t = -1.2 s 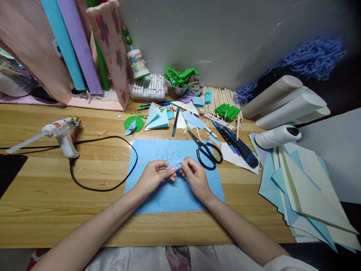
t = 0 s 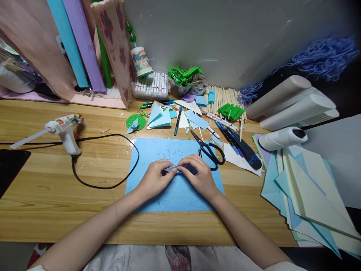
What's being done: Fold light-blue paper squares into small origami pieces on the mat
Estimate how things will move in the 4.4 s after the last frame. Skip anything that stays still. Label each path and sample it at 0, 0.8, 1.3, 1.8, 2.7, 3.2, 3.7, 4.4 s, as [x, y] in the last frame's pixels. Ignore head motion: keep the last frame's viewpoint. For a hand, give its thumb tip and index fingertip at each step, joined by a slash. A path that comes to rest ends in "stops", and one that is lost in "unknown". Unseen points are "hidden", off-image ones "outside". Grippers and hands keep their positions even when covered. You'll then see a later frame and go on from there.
left hand: [177, 169]/[179, 174] [177, 165]/[177, 176] [177, 165]/[177, 174] [177, 170]/[182, 172] [178, 168]/[179, 162] [178, 168]/[173, 157] stops

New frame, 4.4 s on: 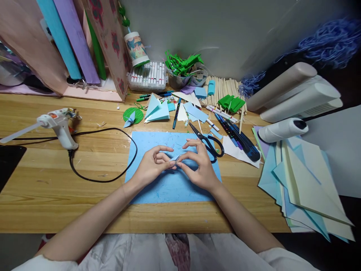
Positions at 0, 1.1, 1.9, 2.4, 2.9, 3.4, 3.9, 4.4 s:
small light-blue folded paper piece: [175, 161] [178, 158] [177, 162] [131, 177] [79, 198] [120, 177] [144, 177] hidden
left hand: [177, 163]/[173, 151] [178, 163]/[176, 155] [170, 155]/[170, 150] outside [9, 179]/outside outside unknown
right hand: [181, 162]/[178, 163] [179, 159]/[184, 162] [182, 156]/[187, 167] [128, 174]/[141, 180] [70, 196]/[94, 197] [115, 175]/[130, 180] [142, 173]/[151, 182] [167, 160]/[172, 167]

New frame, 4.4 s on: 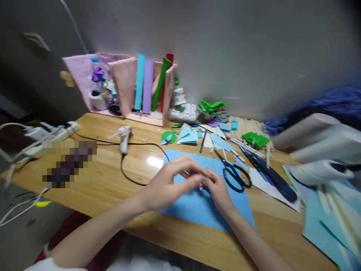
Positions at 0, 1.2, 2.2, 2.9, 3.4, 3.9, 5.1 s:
left hand: [195, 180]/[201, 180] [198, 175]/[193, 176] [200, 176]/[196, 180] [200, 176]/[198, 179] [197, 178]/[200, 177] [196, 178]/[201, 176] [197, 176]/[194, 171]
right hand: [201, 172]/[204, 182] [201, 176]/[201, 176] [201, 180]/[198, 181] [201, 182]/[196, 180] [204, 180]/[202, 177] [205, 181]/[201, 178] [199, 179]/[201, 175]

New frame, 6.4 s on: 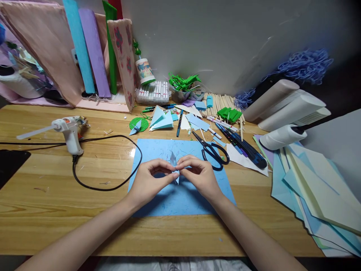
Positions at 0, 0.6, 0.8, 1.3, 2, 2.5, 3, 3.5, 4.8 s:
left hand: [177, 173]/[175, 171] [176, 174]/[166, 170] [175, 170]/[170, 169] [175, 168]/[173, 169] [175, 171]/[175, 174] [172, 167]/[173, 173] [176, 174]/[170, 173] [177, 175]/[175, 177] [175, 173]/[176, 173]
right hand: [179, 169]/[176, 170] [175, 171]/[178, 171] [175, 170]/[179, 170] [177, 169]/[175, 169] [180, 171]/[176, 170] [182, 176]/[171, 171] [176, 170]/[175, 170] [176, 178]/[175, 168] [177, 171]/[178, 171]

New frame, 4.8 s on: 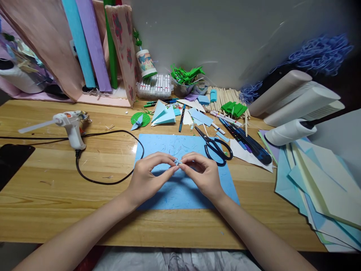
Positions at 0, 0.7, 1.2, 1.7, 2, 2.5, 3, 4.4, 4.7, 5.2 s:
small light-blue folded paper piece: [177, 163] [174, 172] [179, 158] [175, 160] [174, 161] [174, 163] [174, 163] [180, 165] [181, 162] [179, 164]
left hand: [177, 168]/[178, 168] [176, 164]/[168, 161] [178, 165]/[172, 156] [176, 164]/[172, 157] [174, 164]/[174, 157] [170, 163]/[170, 158] [165, 161]/[166, 157] [172, 170]/[179, 165] [172, 169]/[178, 164] [173, 169]/[176, 168]
right hand: [180, 166]/[180, 165] [176, 166]/[178, 166] [184, 158]/[186, 154] [179, 162]/[179, 158] [175, 168]/[178, 161] [179, 163]/[177, 166] [181, 161]/[178, 165] [184, 168]/[185, 162] [181, 166]/[181, 157] [182, 168]/[182, 160]

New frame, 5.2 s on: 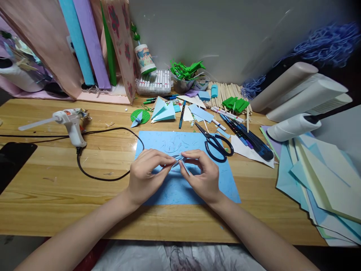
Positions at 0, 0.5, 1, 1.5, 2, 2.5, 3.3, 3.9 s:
left hand: [172, 165]/[175, 164] [174, 164]/[176, 162] [174, 166]/[174, 167] [174, 163]/[177, 161] [171, 163]/[175, 164] [173, 163]/[175, 158] [172, 163]/[172, 162] [171, 161]/[168, 161]

